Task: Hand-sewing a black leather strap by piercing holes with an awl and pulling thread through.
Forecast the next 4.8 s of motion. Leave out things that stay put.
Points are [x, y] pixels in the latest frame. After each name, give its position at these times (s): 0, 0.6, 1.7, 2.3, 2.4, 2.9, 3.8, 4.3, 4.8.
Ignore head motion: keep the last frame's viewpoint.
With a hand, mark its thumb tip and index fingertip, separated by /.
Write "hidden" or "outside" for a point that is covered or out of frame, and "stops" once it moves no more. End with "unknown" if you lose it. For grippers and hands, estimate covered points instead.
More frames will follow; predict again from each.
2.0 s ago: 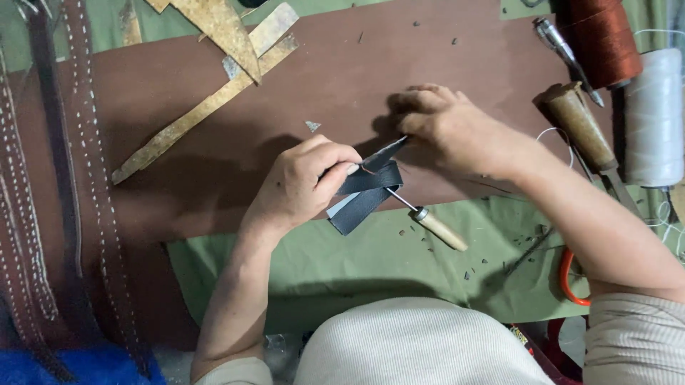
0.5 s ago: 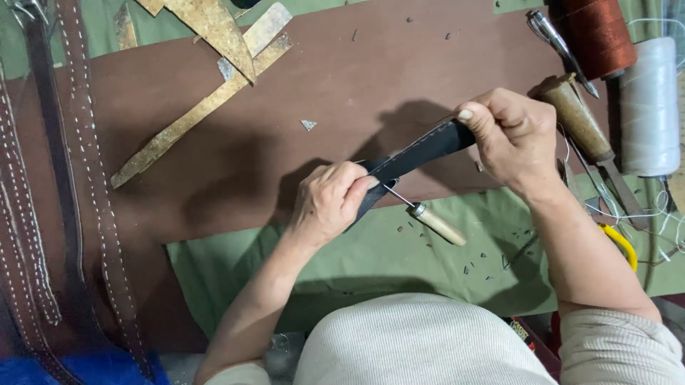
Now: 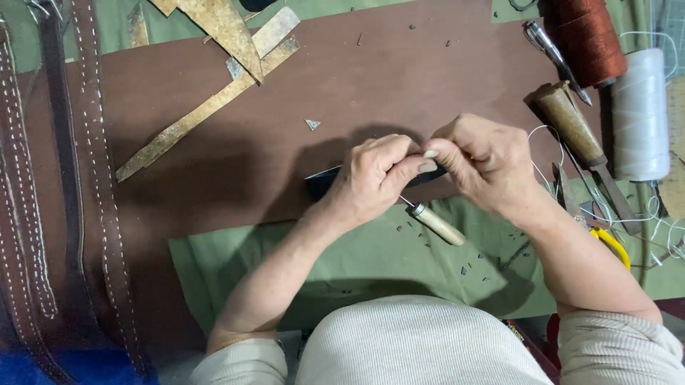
black leather strap: [334, 182] [411, 173] [381, 158] [376, 159] [379, 158] [365, 168] [382, 155] [393, 165] [394, 168]
left hand: [426, 159]/[422, 162] [387, 185]/[375, 190] [324, 178]/[320, 182] [329, 184]/[322, 181] [329, 185]/[323, 183] [329, 187]/[323, 185] [382, 177]/[391, 131] [400, 154]/[405, 160] [394, 157]/[400, 157]
right hand: [424, 148]/[433, 154] [504, 101]/[501, 118] [531, 90]/[531, 111] [523, 114]/[526, 91] [527, 113]/[529, 90] [411, 148]/[391, 128] [426, 149]/[413, 155] [428, 148]/[415, 127] [421, 135]/[416, 137]

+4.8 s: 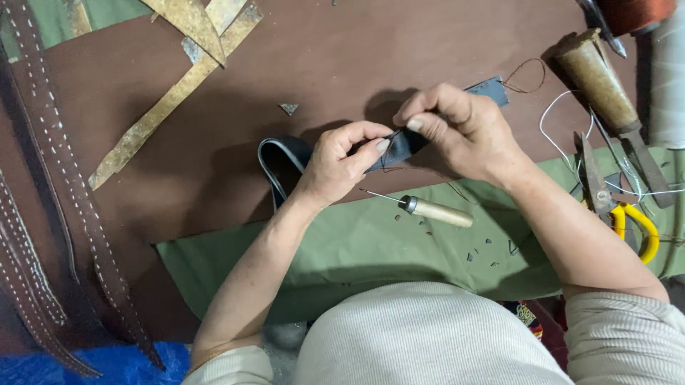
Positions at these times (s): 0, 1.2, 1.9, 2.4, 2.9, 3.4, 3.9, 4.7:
black leather strap: [385, 156] [389, 148] [390, 151] [389, 156] [392, 150] [395, 158] [394, 159] [407, 185]
awl with wooden handle: [428, 209] [428, 209] [428, 209] [428, 209] [427, 202] [446, 190] [443, 185] [460, 181]
brown sewing thread: [433, 173] [496, 116] [613, 101] [603, 101] [496, 121] stops
left hand: [384, 144]/[391, 143] [375, 144]/[384, 133] [379, 144]/[389, 134] [388, 140]/[394, 132] [390, 137]/[396, 126] [394, 145]/[400, 133] [395, 143]/[399, 132] [410, 163]/[415, 153]
right hand: [411, 120]/[407, 122] [485, 118]/[479, 83] [405, 130]/[403, 130] [400, 126]/[406, 125] [418, 207]/[419, 189] [442, 196]/[436, 172] [436, 189]/[431, 166] [438, 177]/[437, 170]

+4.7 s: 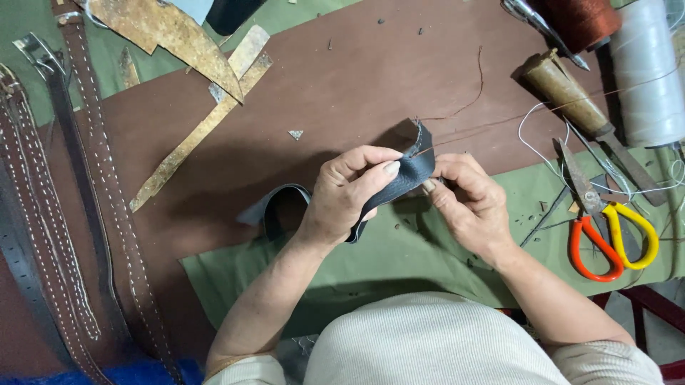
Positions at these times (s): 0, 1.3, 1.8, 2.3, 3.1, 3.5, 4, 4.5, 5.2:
black leather strap: [394, 187] [414, 190] [437, 198] [441, 207] [447, 215] [449, 213] [454, 213] [460, 210] [423, 197]
awl with wooden handle: [444, 184] [452, 184] hidden hidden hidden hidden hidden hidden [446, 213]
left hand: [394, 167]/[399, 159] [415, 169]/[422, 157] [433, 184]/[441, 175] [445, 191]/[453, 183] [441, 199]/[443, 197] [441, 204]/[442, 200] [446, 204]/[442, 202] [453, 201]/[447, 197] [414, 177]/[422, 186]
right hand: [424, 181]/[422, 175] [465, 161]/[446, 154] [463, 164]/[463, 170] [462, 171]/[459, 180] [462, 186]/[463, 175] [458, 182]/[459, 173] [461, 184]/[460, 183] [468, 175]/[472, 181] [437, 205]/[430, 201]

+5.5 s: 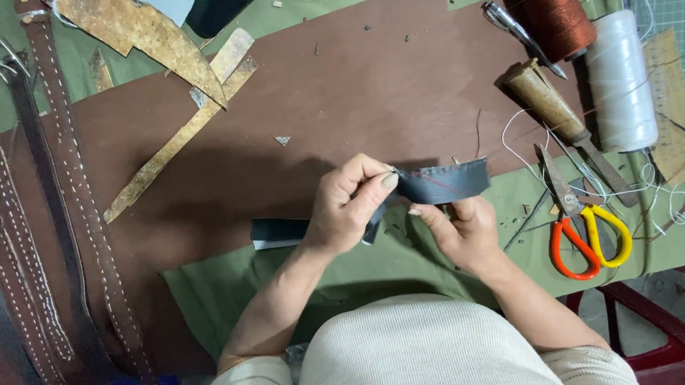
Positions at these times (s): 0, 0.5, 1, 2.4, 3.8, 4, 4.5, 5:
black leather strap: [407, 188] [396, 197] [394, 201] [407, 194] [410, 184] [417, 184] [389, 174] [416, 218]
awl with wooden handle: [428, 210] [408, 211] [403, 221] [414, 207] [413, 203] [411, 204] [404, 192] hidden
brown sewing thread: [439, 185] [439, 185] [439, 185] [435, 168] [415, 164] [420, 159] [433, 152] [418, 204]
left hand: [391, 179]/[395, 183] [387, 178]/[394, 183] [385, 182]/[392, 186] [407, 171]/[410, 181] [400, 177]/[402, 171] [404, 182]/[405, 177] [378, 163]/[382, 162] [396, 211]/[397, 214]
right hand: [417, 209]/[429, 199] [405, 225]/[406, 199] [403, 235]/[398, 217] [447, 178]/[442, 169] [419, 152]/[420, 154] [418, 147]/[420, 148] [423, 201]/[426, 191] [421, 190]/[387, 179]

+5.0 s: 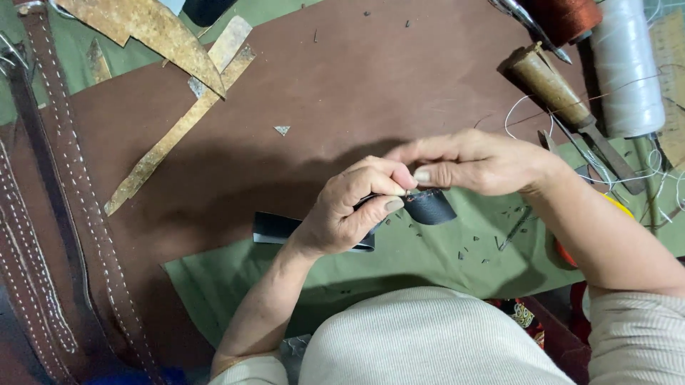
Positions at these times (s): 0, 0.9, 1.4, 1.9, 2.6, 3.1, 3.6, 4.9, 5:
black leather strap: [417, 205] [409, 187] [405, 184] [393, 183] [378, 189] [417, 170] [371, 160] [373, 167] [369, 166]
awl with wooden handle: hidden hidden [405, 198] [406, 198] [407, 196] [408, 193] [396, 172] [423, 166] [416, 171]
brown sewing thread: [420, 192] [404, 164] [400, 160] [409, 139] [401, 146] [395, 151] [411, 129] stops
left hand: [397, 199]/[398, 201] [391, 184]/[394, 181] [390, 180]/[395, 173] [388, 169]/[394, 162] [401, 174]/[403, 171] [394, 177]/[404, 172] [363, 142]/[368, 142] [369, 144]/[373, 140] [363, 144]/[368, 138]
right hand: [422, 178]/[388, 168] [417, 159]/[401, 157] [419, 158]/[411, 158] [419, 167]/[418, 162] [404, 175]/[383, 164] [399, 124]/[401, 124] [407, 184]/[412, 159] [415, 170]/[431, 156] [409, 183]/[421, 163]

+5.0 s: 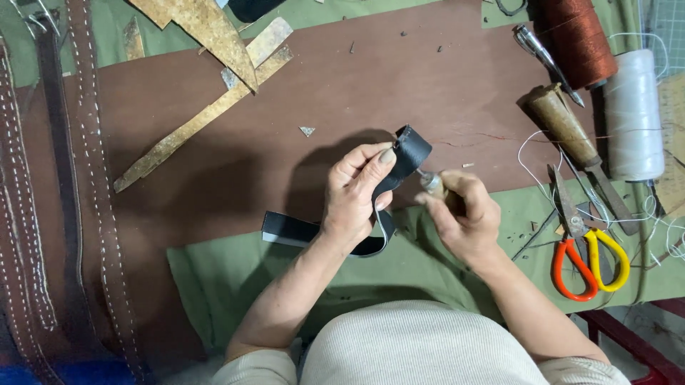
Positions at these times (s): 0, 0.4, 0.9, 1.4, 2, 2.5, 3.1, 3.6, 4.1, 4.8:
black leather strap: [394, 174] [396, 180] [396, 185] [379, 185] [387, 185] [390, 186] [385, 182] [384, 183] [353, 181] [388, 209]
awl with wooden handle: [435, 186] [437, 199] [430, 199] [425, 215] [430, 199] [430, 201] [436, 223] [425, 197] [438, 196] [447, 231]
brown sewing thread: [476, 137] [476, 137] [476, 137] [476, 137] [447, 118] stops
left hand: [391, 153]/[396, 148] [393, 159]/[400, 154] [397, 164]/[395, 164] [386, 156]/[389, 154] [382, 163]/[379, 151] [390, 164]/[391, 159] [379, 154]/[385, 154] [378, 156]/[386, 157] [349, 146]/[358, 160] [383, 213]/[381, 200]
right hand: [426, 196]/[441, 179] [426, 211]/[446, 195] [420, 209]/[426, 191] [427, 222]/[424, 209] [433, 207]/[426, 191] [433, 211]/[424, 195] [434, 217]/[420, 204] [416, 206]/[425, 180] [433, 205]/[442, 186] [438, 198]/[437, 197]

